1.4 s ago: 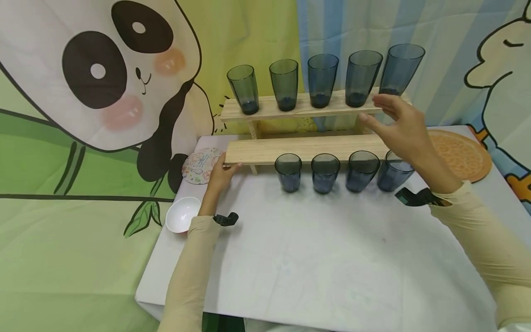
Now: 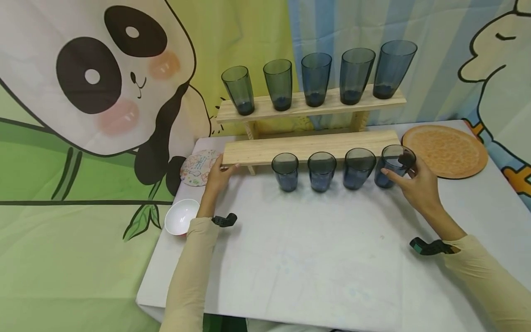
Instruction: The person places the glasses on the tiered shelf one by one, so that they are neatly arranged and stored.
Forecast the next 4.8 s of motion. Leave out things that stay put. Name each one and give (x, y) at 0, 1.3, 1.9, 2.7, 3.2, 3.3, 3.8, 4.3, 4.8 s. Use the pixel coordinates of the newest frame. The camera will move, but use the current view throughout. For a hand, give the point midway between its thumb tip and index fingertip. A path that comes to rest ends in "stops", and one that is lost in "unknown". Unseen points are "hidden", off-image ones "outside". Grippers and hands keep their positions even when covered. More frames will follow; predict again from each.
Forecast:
blue-gray translucent glass: (393, 166) (392, 125) stops
blue-gray translucent glass: (358, 169) (358, 169) (358, 169) (358, 169) (358, 168) (358, 168) (360, 156) (352, 133) (350, 129)
right hand: (394, 159) (390, 124) (387, 122) (373, 157) (355, 165) (355, 165) (359, 152) (349, 130) (346, 126)

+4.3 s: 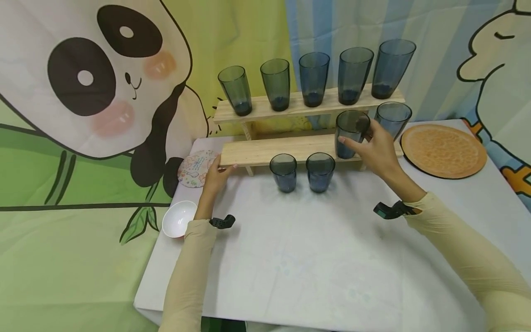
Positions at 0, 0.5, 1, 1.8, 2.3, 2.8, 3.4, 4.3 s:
blue-gray translucent glass: (320, 172) (320, 172) (320, 172) (320, 172) (320, 172) (321, 170) (314, 142) (304, 134)
right hand: (347, 130) (344, 127) (346, 122) (331, 161) (318, 167) (318, 163) (311, 135) (300, 125)

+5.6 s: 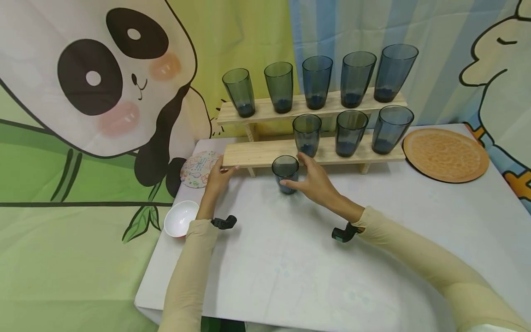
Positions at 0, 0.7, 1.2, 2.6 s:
blue-gray translucent glass: (286, 174) (286, 174) (279, 186) (258, 138)
right hand: (289, 166) (283, 169) (274, 180) (254, 128)

